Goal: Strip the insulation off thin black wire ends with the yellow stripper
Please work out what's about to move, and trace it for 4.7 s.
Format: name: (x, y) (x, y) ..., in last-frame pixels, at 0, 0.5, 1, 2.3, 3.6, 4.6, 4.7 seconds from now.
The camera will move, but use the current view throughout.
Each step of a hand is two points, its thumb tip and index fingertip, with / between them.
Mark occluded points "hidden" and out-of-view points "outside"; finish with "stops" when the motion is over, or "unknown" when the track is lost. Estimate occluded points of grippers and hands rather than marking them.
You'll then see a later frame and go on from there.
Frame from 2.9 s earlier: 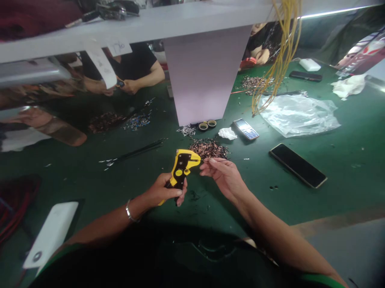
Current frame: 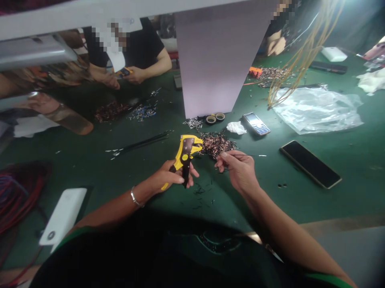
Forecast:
yellow and black wire stripper: (185, 158) (185, 159) (189, 162) (187, 165) (188, 167) stops
thin black wire: (241, 155) (244, 162) (238, 175) (231, 178) (231, 158) stops
left hand: (183, 181)/(193, 169) (184, 183)/(194, 170) (188, 187)/(195, 174) (194, 183)/(190, 178) (187, 195)/(197, 183) (191, 192)/(193, 187) (192, 192)/(193, 187)
right hand: (221, 153)/(221, 159) (217, 158)/(218, 164) (211, 167)/(209, 175) (206, 171)/(204, 178) (216, 156)/(215, 162) stops

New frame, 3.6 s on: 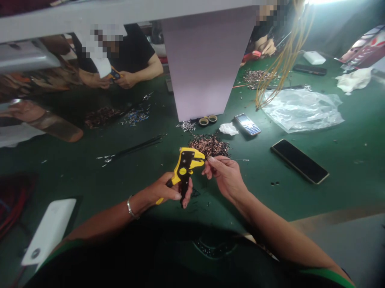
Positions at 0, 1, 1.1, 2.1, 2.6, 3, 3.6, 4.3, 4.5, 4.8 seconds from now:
yellow and black wire stripper: (183, 171) (181, 172) (184, 172) (182, 172) (178, 158) (175, 154) (170, 151) (178, 156) (180, 159) (186, 165)
thin black wire: (224, 160) (224, 160) (226, 160) (223, 160) (230, 158) (232, 159) (218, 166) (233, 159) (233, 164) (230, 173)
left hand: (182, 200)/(192, 187) (186, 196)/(188, 191) (187, 196)/(188, 192) (185, 197)/(186, 192) (172, 186)/(191, 169) (173, 186)/(188, 161) (170, 184)/(183, 161) (174, 189)/(191, 162) (175, 191)/(193, 165) (181, 198)/(196, 175)
right hand: (209, 159)/(209, 165) (208, 160)/(208, 166) (209, 160)/(209, 165) (210, 160)/(212, 167) (214, 157)/(214, 163) (212, 158)/(212, 165) (203, 166)/(204, 173) (216, 157)/(215, 165) (214, 160)/(214, 167) (210, 167)/(209, 177)

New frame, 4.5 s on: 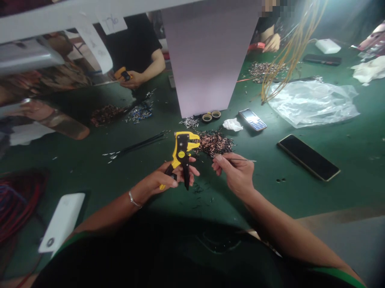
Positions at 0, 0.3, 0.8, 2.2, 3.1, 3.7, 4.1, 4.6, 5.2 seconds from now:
yellow and black wire stripper: (182, 154) (187, 161) (190, 166) (189, 167) (188, 167) (187, 167) (187, 169) (185, 169) (176, 151)
thin black wire: (235, 159) (233, 168) (227, 177) (222, 179) (227, 156) (227, 155) (226, 155) (221, 155) (209, 166)
left hand: (177, 187)/(195, 161) (183, 193)/(198, 171) (189, 194)/(199, 178) (193, 185)/(190, 180) (186, 199)/(199, 184) (190, 196)/(193, 188) (191, 196)/(191, 190) (190, 196)/(191, 188) (186, 174)/(185, 163)
right hand: (216, 156)/(216, 163) (212, 163)/(211, 172) (206, 169)/(203, 176) (206, 170)/(205, 178) (213, 154)/(215, 163) (213, 155)/(214, 163) (214, 154)/(219, 163) (215, 154)/(218, 164) (199, 166)/(202, 174)

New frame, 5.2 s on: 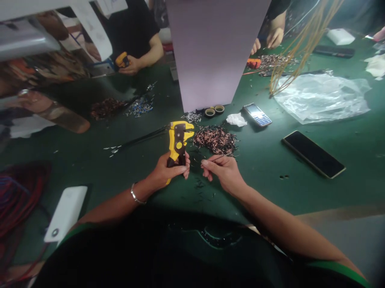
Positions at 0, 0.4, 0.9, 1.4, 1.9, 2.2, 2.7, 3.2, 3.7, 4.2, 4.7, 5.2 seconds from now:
yellow and black wire stripper: (179, 146) (182, 149) (180, 147) (186, 152) (188, 158) (189, 158) (189, 158) (193, 164) (194, 167) (193, 166) (190, 161) (191, 165)
thin black wire: (212, 161) (207, 166) (214, 162) (229, 150) (234, 152) (237, 152) (228, 162) (223, 179) (218, 184) (217, 180) (224, 164) (223, 155)
left hand: (188, 169)/(187, 158) (191, 170)/(189, 163) (189, 170)/(186, 162) (189, 182)/(196, 165) (189, 189)/(201, 170) (189, 189)/(201, 169) (188, 191)/(201, 171) (194, 195)/(204, 176) (199, 193)/(200, 188) (200, 188)/(195, 181) (194, 189)/(198, 177) (188, 199)/(203, 183)
right hand: (202, 161)/(204, 169) (195, 168)/(201, 176) (205, 162)/(208, 167) (224, 149)/(224, 156) (229, 151)/(230, 158) (233, 151)/(234, 159) (221, 162)/(218, 172) (214, 175)/(208, 180) (209, 176)/(205, 184) (210, 175)/(206, 181) (218, 163)/(216, 170) (223, 154)/(222, 160)

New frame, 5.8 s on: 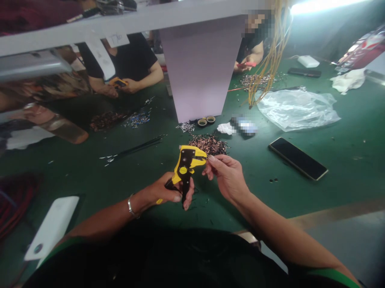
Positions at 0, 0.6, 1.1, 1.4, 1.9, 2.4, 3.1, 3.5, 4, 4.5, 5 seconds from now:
yellow and black wire stripper: (183, 170) (182, 171) (183, 172) (183, 170) (170, 153) (173, 156) (179, 158) (179, 159) (184, 165) (187, 169) (188, 172)
thin black wire: (210, 158) (210, 158) (211, 159) (211, 160) (203, 166) (194, 175) (209, 161) (210, 161) (207, 166) (202, 172) (198, 175)
left hand: (181, 202)/(193, 190) (186, 198)/(188, 192) (187, 200)/(186, 194) (186, 197)/(185, 189) (180, 179)/(182, 166) (183, 177)/(182, 171) (179, 185)/(186, 170) (170, 189)/(191, 169) (176, 199)/(194, 177) (182, 201)/(189, 191) (188, 197)/(190, 189)
right hand: (209, 157)/(210, 165) (208, 158)/(209, 165) (210, 158)/(215, 164) (209, 159)/(213, 164) (201, 165)/(204, 171) (192, 175)/(195, 181) (208, 160)/(209, 165) (210, 161)/(210, 167) (205, 165)/(203, 173) (202, 171)/(198, 179) (200, 175)/(196, 181)

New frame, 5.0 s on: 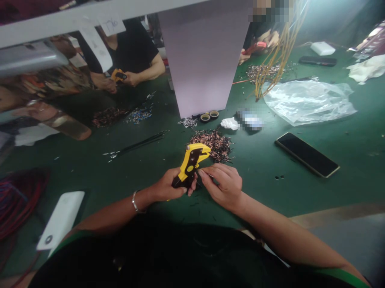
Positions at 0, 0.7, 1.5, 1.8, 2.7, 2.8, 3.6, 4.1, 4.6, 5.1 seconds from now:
yellow and black wire stripper: (190, 168) (189, 166) (181, 161) (180, 161) (182, 164) (181, 164) (182, 166) (183, 167) (188, 165) (184, 161)
thin black wire: (200, 171) (199, 169) (205, 153) (205, 153) (207, 158) (207, 158) (208, 155) (209, 156) (213, 156) (209, 153)
left hand: (190, 193)/(192, 186) (191, 186)/(186, 180) (173, 189)/(191, 179) (172, 188)/(190, 179) (175, 191)/(190, 184) (176, 191)/(189, 185) (183, 194)/(186, 188) (183, 195)/(186, 189) (181, 195)/(194, 184) (171, 195)/(196, 177)
right hand: (202, 172)/(198, 178) (201, 170)/(197, 175) (210, 155)/(204, 156) (210, 157)/(205, 156) (207, 157)/(210, 161) (207, 157)/(210, 161) (209, 156)/(211, 159) (210, 156)/(213, 161) (210, 155)/(213, 159) (211, 154)/(212, 157)

